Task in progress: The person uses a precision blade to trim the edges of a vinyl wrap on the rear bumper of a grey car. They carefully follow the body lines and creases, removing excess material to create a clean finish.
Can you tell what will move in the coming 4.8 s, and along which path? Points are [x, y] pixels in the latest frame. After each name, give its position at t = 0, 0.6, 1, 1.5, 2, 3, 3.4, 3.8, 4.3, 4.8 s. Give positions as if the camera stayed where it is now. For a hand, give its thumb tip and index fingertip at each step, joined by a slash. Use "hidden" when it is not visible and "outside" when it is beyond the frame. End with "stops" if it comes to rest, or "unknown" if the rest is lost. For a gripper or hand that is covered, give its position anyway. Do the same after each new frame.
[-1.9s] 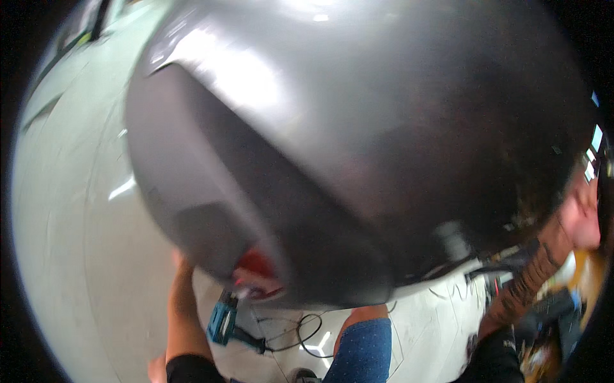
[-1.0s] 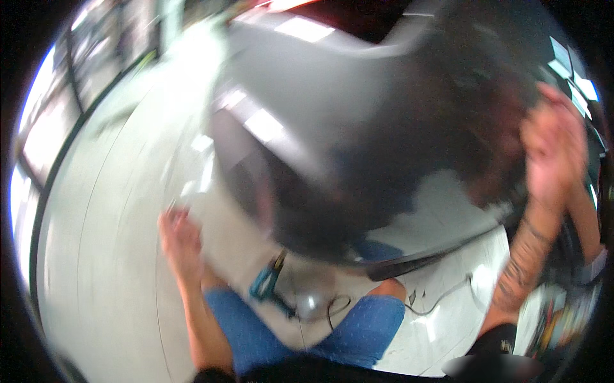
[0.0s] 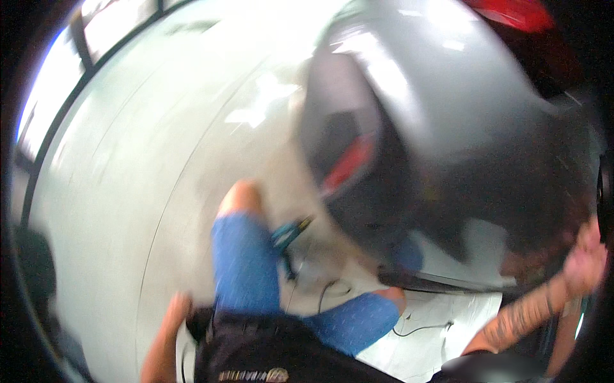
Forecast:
metal snap-off precision knife: hidden hidden [601, 188] [582, 151] [580, 152] [581, 153] [581, 153] [581, 154] [579, 155] [578, 163]
left hand: [192, 305]/[188, 302] [436, 173]/[453, 163] [391, 193]/[404, 173] [386, 201]/[395, 179] [382, 200]/[395, 179] [386, 201]/[396, 181] [381, 200]/[394, 179] [380, 198]/[393, 177] stops

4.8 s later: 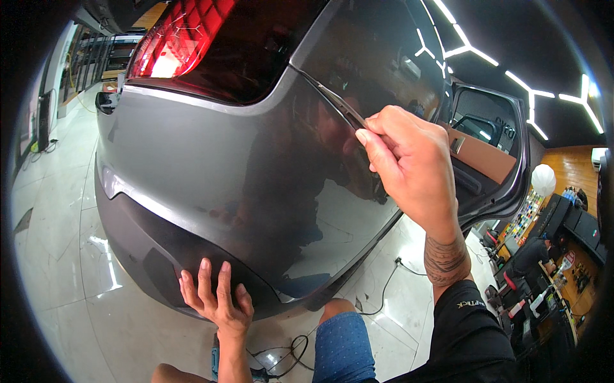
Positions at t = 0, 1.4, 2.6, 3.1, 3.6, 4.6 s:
metal snap-off precision knife: [341, 104] [347, 110] [354, 118] [359, 126] [363, 131] [373, 141]
right hand: [367, 131]/[374, 135] [368, 144]/[373, 138] [371, 152]/[376, 146] [382, 155]/[381, 150] [382, 161]/[384, 155] [388, 170]/[392, 162]

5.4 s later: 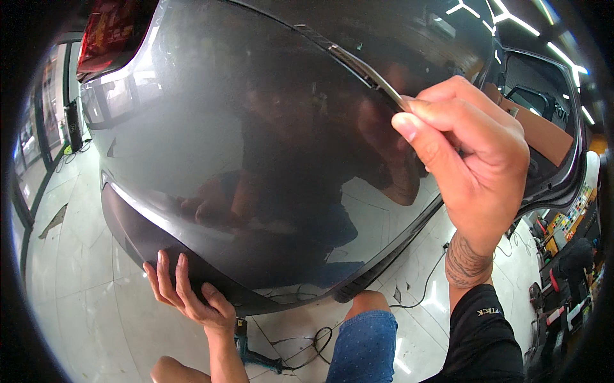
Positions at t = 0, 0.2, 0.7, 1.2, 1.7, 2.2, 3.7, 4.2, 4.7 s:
metal snap-off precision knife: [360, 67] [362, 65] [376, 76] [394, 95] [408, 106] [415, 111] [409, 142] [407, 143] [419, 131]
right hand: [408, 119]/[408, 109] [411, 116]/[410, 102] [417, 125]/[419, 111] [429, 140]/[429, 126] [438, 148]/[441, 136] [440, 151]/[445, 139] [436, 175]/[445, 157] [435, 178]/[445, 157] [446, 168]/[451, 157]

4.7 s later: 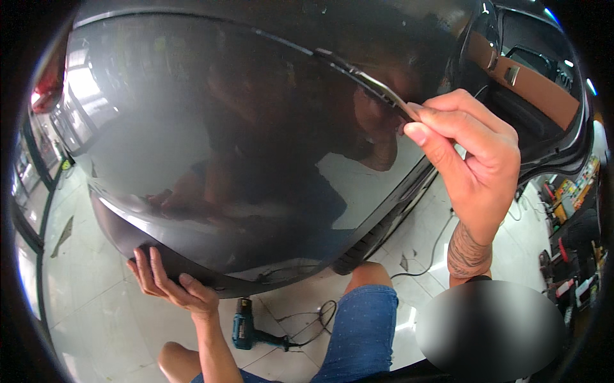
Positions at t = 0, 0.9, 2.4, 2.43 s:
metal snap-off precision knife: [372, 84] [389, 93] [403, 111] [404, 110]
right hand: [415, 126]/[419, 112] [416, 134]/[420, 120] [427, 144]/[432, 134] [427, 143]/[432, 134]

